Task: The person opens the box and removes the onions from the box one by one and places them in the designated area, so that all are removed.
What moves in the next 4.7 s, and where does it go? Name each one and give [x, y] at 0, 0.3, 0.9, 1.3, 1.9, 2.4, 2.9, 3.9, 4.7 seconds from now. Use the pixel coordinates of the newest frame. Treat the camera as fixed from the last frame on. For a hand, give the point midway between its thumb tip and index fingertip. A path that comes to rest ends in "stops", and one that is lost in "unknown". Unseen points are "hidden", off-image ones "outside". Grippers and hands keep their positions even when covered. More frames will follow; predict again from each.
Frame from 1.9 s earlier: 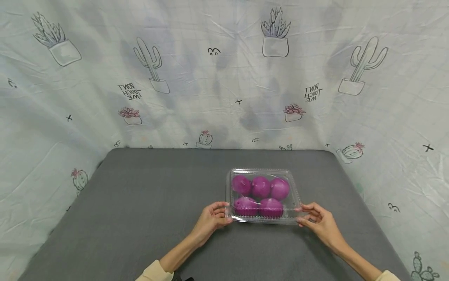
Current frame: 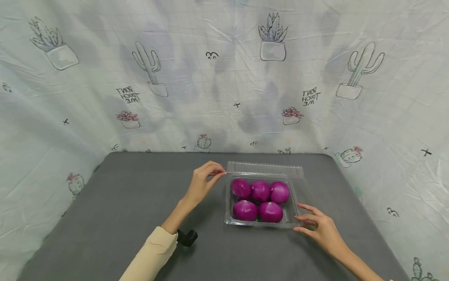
clear plastic clamshell box: [262, 197] [263, 195] [271, 196] [270, 204] stops
purple onion: [241, 188] [241, 188] [241, 188] [241, 188] [241, 188] [241, 188] [241, 188] [250, 197] [246, 199]
left hand: [222, 174] [224, 156] [232, 143] [231, 151] [236, 158] [235, 158] [246, 174] [256, 205] [257, 202]
right hand: [295, 227] [294, 234] [309, 245] [312, 250] [313, 248] stops

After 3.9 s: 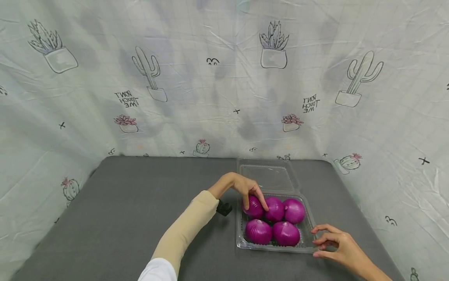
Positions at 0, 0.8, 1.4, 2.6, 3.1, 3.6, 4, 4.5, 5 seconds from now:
purple onion: [253, 207] [251, 210] [254, 201] [257, 209] [256, 202] [252, 208] [231, 219] [226, 194] [223, 168]
left hand: [256, 212] [257, 209] [258, 204] [260, 210] [258, 203] [255, 212] [235, 224] [228, 200] [225, 172]

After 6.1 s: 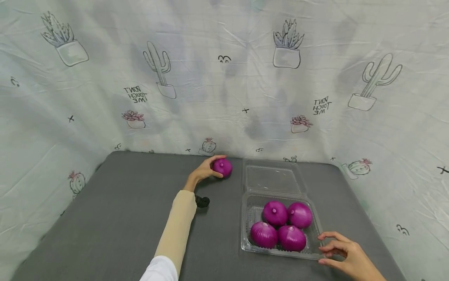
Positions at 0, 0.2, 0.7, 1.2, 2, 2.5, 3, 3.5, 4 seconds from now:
left hand: [222, 167] [220, 165] [217, 164] [217, 166] [209, 160] [226, 164] [249, 189] [272, 204] [276, 222]

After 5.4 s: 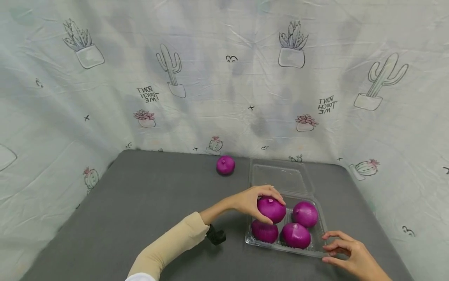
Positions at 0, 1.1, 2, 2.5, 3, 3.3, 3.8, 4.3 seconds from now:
purple onion: [271, 209] [229, 244] [220, 194] [219, 182] stops
left hand: [277, 217] [230, 257] [222, 202] [223, 186] stops

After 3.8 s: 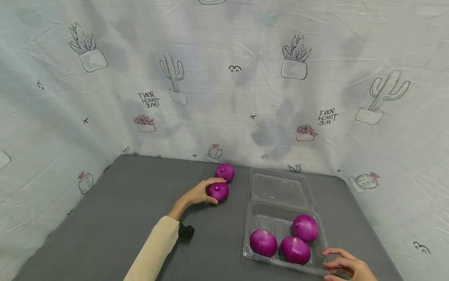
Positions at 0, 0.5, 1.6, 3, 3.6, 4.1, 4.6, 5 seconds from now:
purple onion: [263, 243] [263, 243] [263, 243] [263, 243] [263, 243] [266, 247] [271, 228] [273, 225]
left hand: [220, 194] [218, 196] [201, 189] [238, 220] [263, 242] [270, 251] [276, 236] [278, 231]

